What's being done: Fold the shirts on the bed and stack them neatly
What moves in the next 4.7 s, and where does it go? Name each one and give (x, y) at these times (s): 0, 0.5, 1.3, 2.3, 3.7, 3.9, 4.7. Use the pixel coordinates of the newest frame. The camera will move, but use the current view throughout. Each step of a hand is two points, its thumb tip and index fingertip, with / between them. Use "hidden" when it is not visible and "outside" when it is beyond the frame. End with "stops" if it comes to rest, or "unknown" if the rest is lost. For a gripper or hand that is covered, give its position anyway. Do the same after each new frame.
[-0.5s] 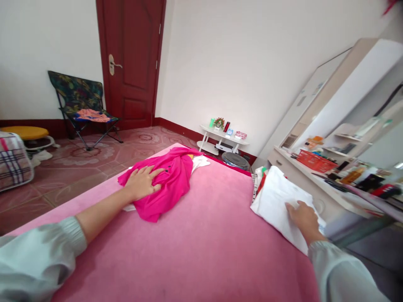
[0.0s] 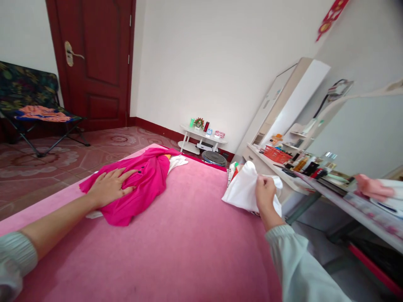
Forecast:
white shirt with blue print: (248, 191) (202, 231) (153, 243) (162, 246) (159, 243) (153, 226) (134, 176)
brown checkered shirt with red panel: (234, 174) (234, 174) (234, 174) (234, 174) (234, 174) (234, 174) (249, 195)
left hand: (136, 186)/(135, 171) (168, 200)/(173, 187) (97, 207)/(96, 209) (148, 187)/(149, 187) outside/(109, 257) unknown
right hand: (259, 180)/(256, 181) (212, 218)/(210, 221) (244, 206)/(246, 210) (235, 219)/(235, 221) (220, 248)/(213, 234) unknown

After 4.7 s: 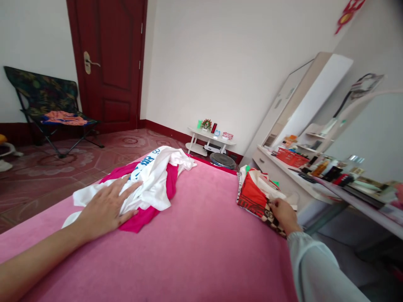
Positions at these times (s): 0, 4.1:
white shirt with blue print: (145, 179) (81, 230)
brown checkered shirt with red panel: (263, 201) (152, 191)
green shirt: (275, 183) (201, 251)
left hand: (137, 206)/(141, 182) (190, 252)/(199, 236)
right hand: (271, 203)/(272, 205) (229, 227)/(225, 217)

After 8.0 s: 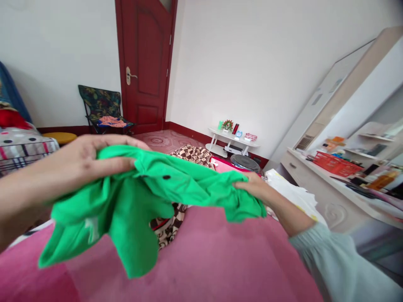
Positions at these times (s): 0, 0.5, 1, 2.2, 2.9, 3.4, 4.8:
green shirt: (151, 193) (167, 179) (168, 182) stops
white shirt with yellow and pink letters: (291, 195) (291, 195) (288, 203) (236, 261) (236, 212) (222, 220) (254, 286)
left hand: (134, 176)/(132, 155) (164, 181)/(175, 172) (165, 181)/(174, 171) (215, 249)/(223, 228) (195, 176)/(195, 175) (220, 284)/(235, 262) (221, 277)/(230, 228)
right hand: (236, 195)/(234, 192) (278, 195)/(289, 197) (288, 199)/(295, 203) (259, 222)/(259, 225) (307, 206)/(305, 198) (254, 232)/(251, 220) (381, 225)/(382, 221)

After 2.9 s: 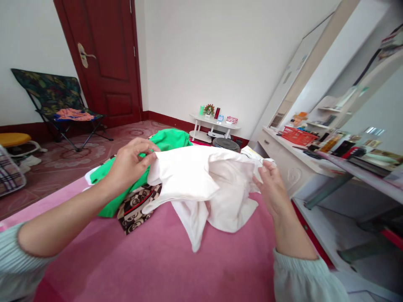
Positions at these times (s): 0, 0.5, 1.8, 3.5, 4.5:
white shirt with yellow and pink letters: (201, 183) (197, 195) (195, 236) (123, 198) (116, 165)
white shirt with black comic pattern: (252, 156) (252, 156) (252, 156) (252, 156) (258, 172)
left hand: (157, 155)/(160, 155) (189, 242)/(203, 223) (179, 233)/(192, 195) (66, 190)/(86, 179) (155, 177)/(159, 161)
right hand: (259, 168)/(260, 163) (224, 199)/(223, 190) (295, 168)/(296, 164) (202, 185)/(204, 185) (259, 179)/(263, 181)

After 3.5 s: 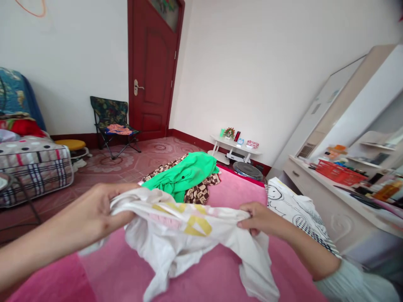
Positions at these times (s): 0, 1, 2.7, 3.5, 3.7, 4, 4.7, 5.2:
white shirt with yellow and pink letters: (189, 231) (162, 186) hidden (174, 185) (173, 189) stops
white shirt with black comic pattern: (297, 211) (291, 211) (247, 254) (244, 262) (245, 266) (249, 277) (245, 286) (260, 211)
left hand: (141, 211)/(151, 202) (187, 201)/(193, 185) unknown
right hand: (241, 222)/(242, 222) (296, 222)/(302, 225) (229, 235)/(226, 238) (230, 236)/(226, 238) (229, 236)/(226, 238) (247, 226)/(242, 223) (269, 237)/(272, 240) (402, 255)/outside

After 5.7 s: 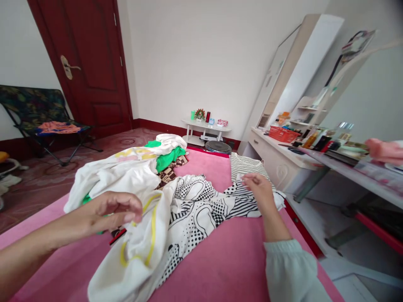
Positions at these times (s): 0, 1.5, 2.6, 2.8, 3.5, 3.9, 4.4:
white shirt with black comic pattern: (186, 220) (179, 179) (197, 206) (195, 208) (198, 224) (191, 217) (154, 230)
left hand: (146, 218)/(151, 221) (161, 138)/(157, 135) (150, 264)/(151, 265) (170, 228)/(186, 205) unknown
right hand: (246, 180)/(246, 178) (217, 219)/(213, 220) (267, 180)/(270, 180) (245, 179)/(244, 177) (232, 192)/(232, 188) (258, 175)/(261, 175) (222, 203)/(219, 199)

